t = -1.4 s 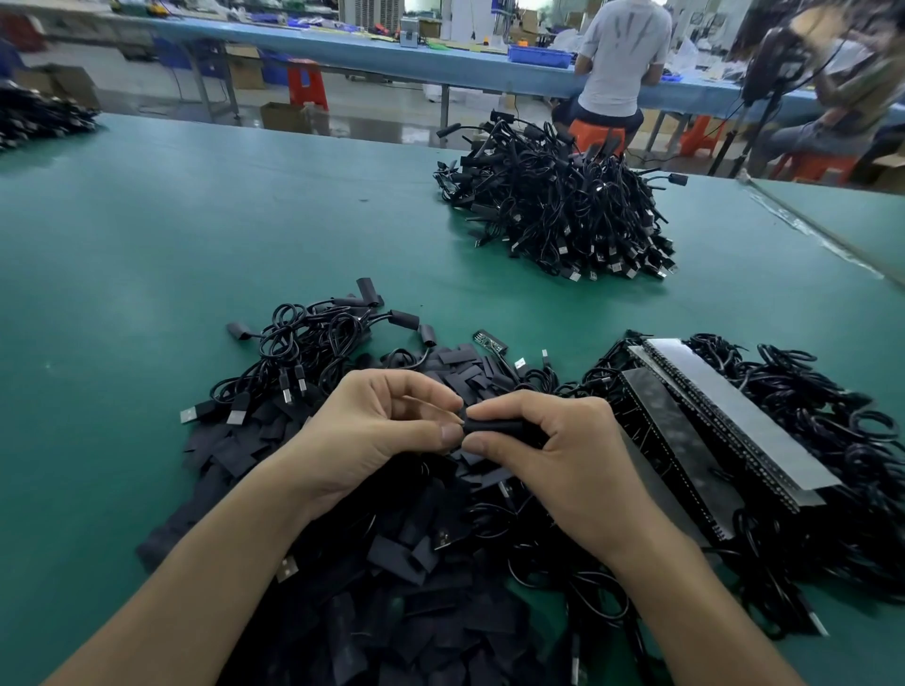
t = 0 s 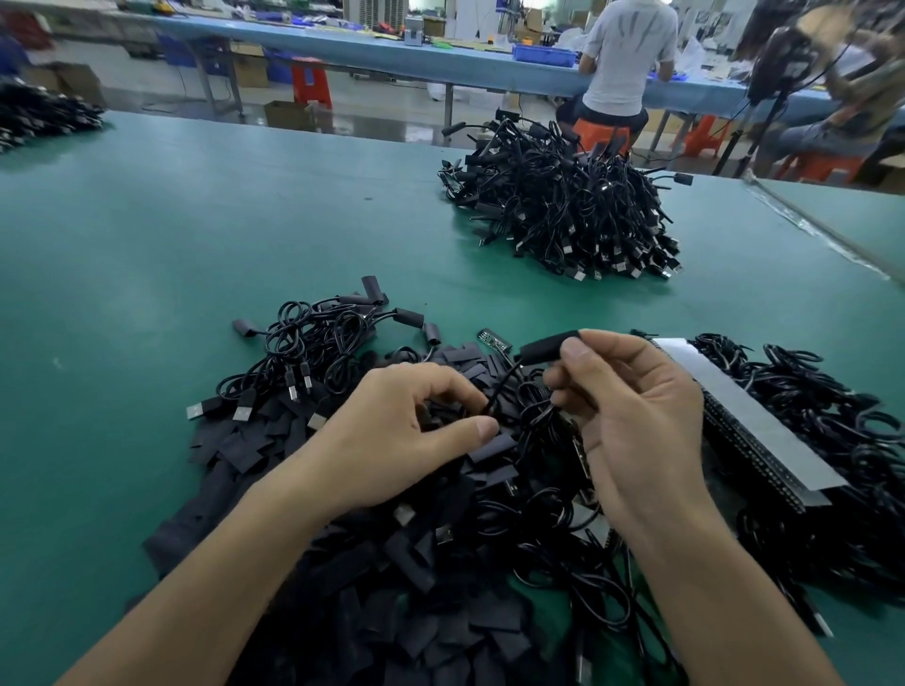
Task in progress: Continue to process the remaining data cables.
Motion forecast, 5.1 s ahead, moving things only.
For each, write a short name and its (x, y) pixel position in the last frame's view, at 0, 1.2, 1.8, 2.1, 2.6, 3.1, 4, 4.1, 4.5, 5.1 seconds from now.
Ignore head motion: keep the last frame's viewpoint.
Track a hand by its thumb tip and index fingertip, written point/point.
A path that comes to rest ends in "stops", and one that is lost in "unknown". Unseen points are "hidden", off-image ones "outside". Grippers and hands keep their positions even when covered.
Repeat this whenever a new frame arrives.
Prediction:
black USB cable with sleeved end: (512, 371) (419, 354) (324, 347) (324, 347) (324, 347) (324, 347) (324, 347) (324, 347) hidden hidden
black USB cable with circuit board: hidden (542, 417) (501, 382) (479, 361) (488, 428) (481, 403) (479, 429) (476, 434) (467, 347) (368, 450)
black USB cable with circuit board: hidden (552, 445) (520, 406) (514, 387) (523, 442) (504, 436) (502, 435) (507, 441) (571, 358) (583, 492)
left hand: (493, 421)/(486, 410) (428, 338)/(431, 339) (484, 369)/(471, 337) (439, 330)/(436, 332) (465, 354)/(443, 407) (483, 354)/(512, 355) (512, 411)/(476, 398) (506, 412)/(473, 399) (369, 277)/(394, 303) (384, 300)/(400, 305)
right hand: (560, 347)/(568, 344) (535, 380)/(529, 385) (514, 382)/(506, 363) (516, 433)/(520, 351) (545, 369)/(530, 313) (523, 357)/(521, 323) (498, 371)/(472, 388) (500, 371)/(470, 387) (658, 294)/(636, 312) (589, 348)/(577, 337)

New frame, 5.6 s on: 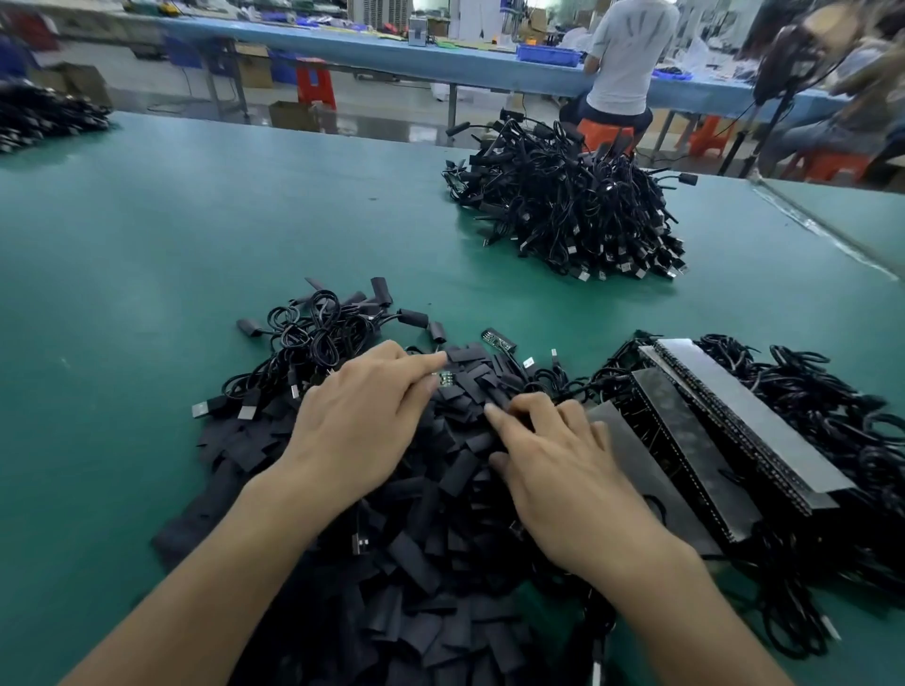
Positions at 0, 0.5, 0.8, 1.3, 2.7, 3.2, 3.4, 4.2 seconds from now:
black USB cable with circuit board: (438, 385) (460, 398) (440, 407) (465, 405) (461, 422) (461, 419) (461, 418) (463, 426)
black sleeve: hidden (491, 411) (498, 420) (508, 406) (503, 435) (501, 429) (499, 428) (504, 436)
left hand: (436, 368)/(454, 341) (461, 390)/(477, 398) (480, 405)/(480, 414) (459, 407)/(459, 384) (472, 426)/(467, 413) (466, 420)/(457, 414) (464, 423)/(456, 412) (461, 433)/(460, 414)
right hand: (489, 451)/(485, 387) (495, 415)/(491, 428) (476, 436)/(487, 414) (489, 425)/(505, 393) (479, 453)/(482, 417) (482, 444)/(485, 410) (478, 447)/(482, 407) (481, 446)/(481, 416)

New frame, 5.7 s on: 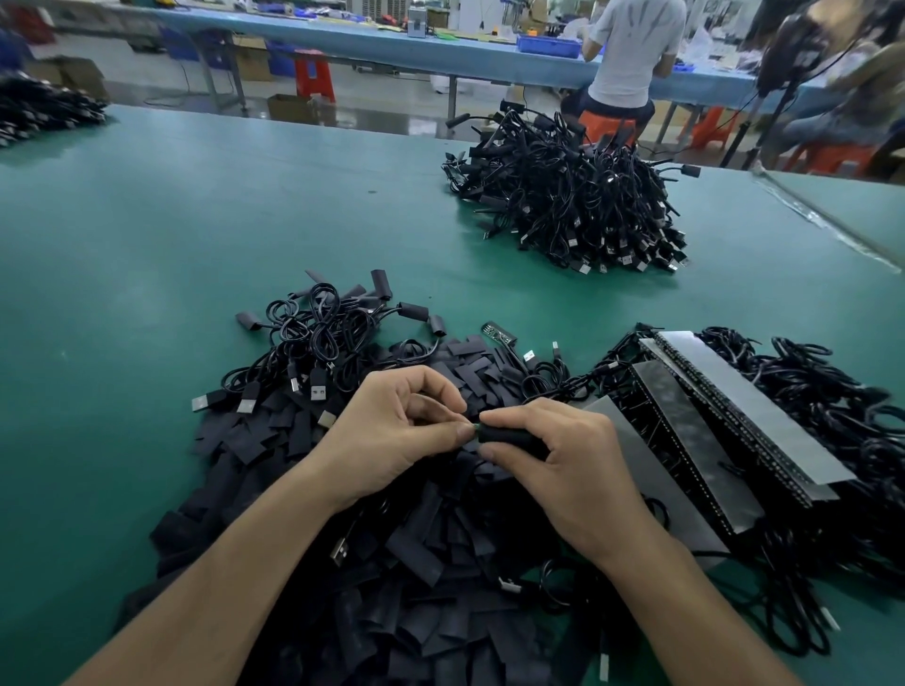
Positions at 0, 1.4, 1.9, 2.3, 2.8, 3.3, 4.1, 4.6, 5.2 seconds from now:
black USB cable with circuit board: (470, 429) (460, 414) (492, 388) (400, 307) (348, 340) (363, 346) (342, 353) stops
black sleeve: (511, 438) (488, 407) (535, 376) (441, 279) hidden hidden hidden hidden hidden
black USB cable with circuit board: hidden hidden (552, 471) (552, 471) (551, 471) (575, 426) (510, 435) (527, 425) (502, 402)
left hand: (468, 435)/(460, 416) (458, 423)/(456, 399) (489, 403)/(475, 386) (401, 320)/(409, 357) (378, 363)/(322, 308) (392, 348)/(379, 320) (484, 417)/(480, 399) (506, 417)/(505, 414) (489, 357)/(508, 400)
right hand: (480, 450)/(481, 414) (499, 416)/(500, 378) (555, 372)/(558, 354) (543, 369)/(548, 342) (528, 531)/(532, 444) (572, 406)/(575, 422) (514, 429)/(536, 448) (525, 425)/(548, 429) (520, 387)/(552, 410)

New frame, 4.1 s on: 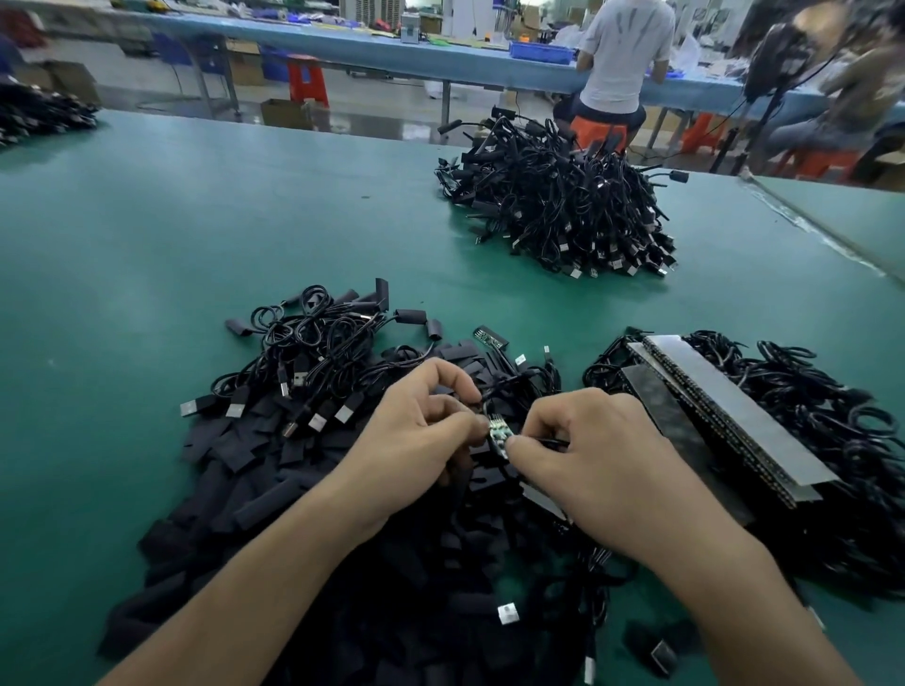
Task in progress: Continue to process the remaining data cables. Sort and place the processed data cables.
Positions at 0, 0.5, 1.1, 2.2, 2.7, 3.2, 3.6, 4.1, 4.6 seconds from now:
black USB cable with circuit board: (502, 441) (519, 431) (494, 408) (484, 426) (374, 454) (401, 481) (440, 399) (470, 406) (450, 385)
black sleeve: hidden hidden hidden hidden hidden hidden (533, 405) (495, 420) (505, 402)
left hand: (477, 423)/(473, 405) (499, 423)/(498, 420) (481, 363)/(501, 406) (489, 370)/(484, 392) (398, 321)/(425, 328) (442, 374)/(448, 371) (465, 397)/(478, 397) (485, 402)/(480, 408) (445, 387)/(445, 368)
right hand: (506, 435)/(528, 454) (517, 431)/(540, 435) (511, 394)/(544, 416) (507, 379)/(501, 395) (568, 416)/(540, 379) (483, 440)/(494, 420) (530, 393)/(531, 413) (468, 434)/(462, 396) (486, 419)/(502, 393)

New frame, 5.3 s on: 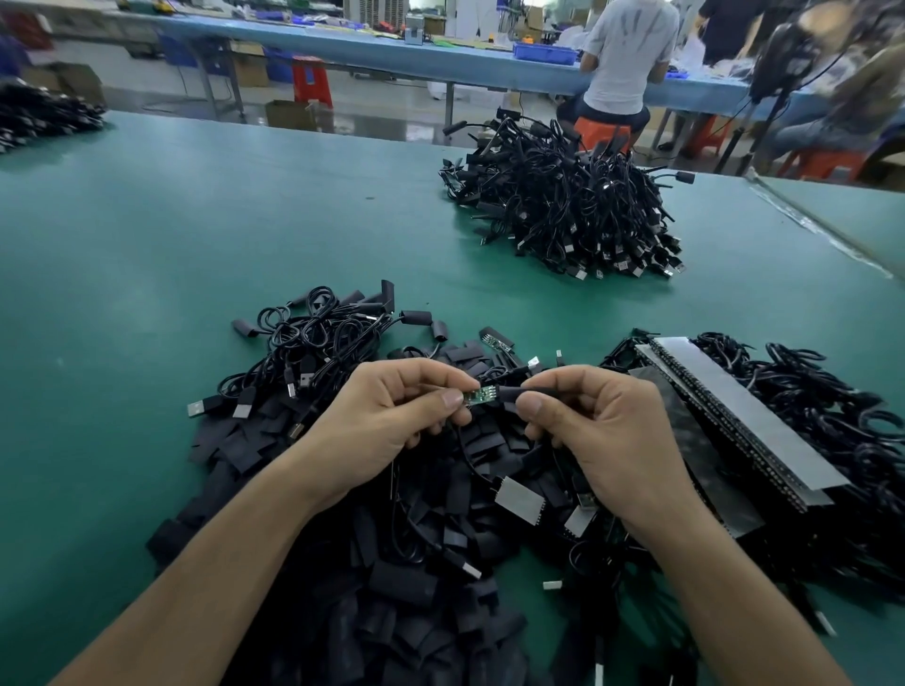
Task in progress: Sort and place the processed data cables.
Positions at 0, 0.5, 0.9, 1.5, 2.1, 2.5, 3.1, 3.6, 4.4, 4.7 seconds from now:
black USB cable with circuit board: (467, 400) (470, 410) (478, 421) (476, 423) (473, 418) (476, 419) (468, 413) (468, 419) (370, 401) (335, 368)
black sleeve: (518, 396) (515, 407) (525, 419) (526, 426) (522, 425) (523, 426) (503, 404) (499, 406) (431, 299) hidden
left hand: (464, 395)/(485, 386) (460, 406)/(477, 402) (461, 417)/(479, 410) (479, 416)/(469, 412) (468, 419)/(470, 417) (471, 419)/(477, 417) (471, 412)/(463, 402) (473, 419)/(458, 411) (396, 319)/(400, 343) (331, 322)/(325, 304)
right hand: (515, 407)/(521, 395) (511, 418)/(510, 400) (512, 432)/(509, 404) (492, 438)/(487, 407) (488, 434)/(482, 398) (492, 431)/(487, 401) (502, 409)/(514, 377) (503, 405)/(515, 373) (542, 386)/(544, 367) (512, 550)/(518, 493)

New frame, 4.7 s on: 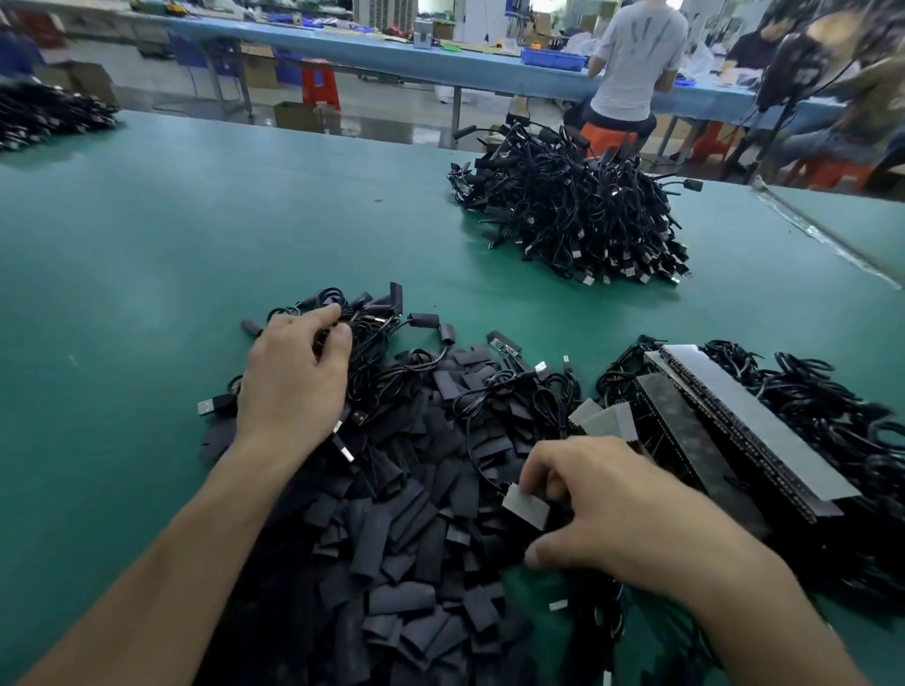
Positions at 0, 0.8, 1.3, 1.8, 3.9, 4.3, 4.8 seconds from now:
black USB cable with circuit board: (552, 516) (529, 493) (516, 405) (519, 407) (371, 436) (371, 461) (375, 496)
black USB cable with circuit board: hidden (547, 531) (550, 461) (553, 449) (688, 448) (580, 574) (580, 574)
left hand: (341, 322)/(335, 304) (473, 429)/(485, 412) (528, 414)/(518, 397) (521, 403)/(521, 395) (313, 258)/(321, 263) (425, 327)/(461, 311) (448, 360)/(449, 383)
right hand: (518, 553)/(525, 496) (505, 501)/(526, 491) (526, 401)/(534, 374) (525, 396)/(524, 398) (705, 306)/(697, 297) (497, 437)/(497, 401) (511, 416)/(510, 429)

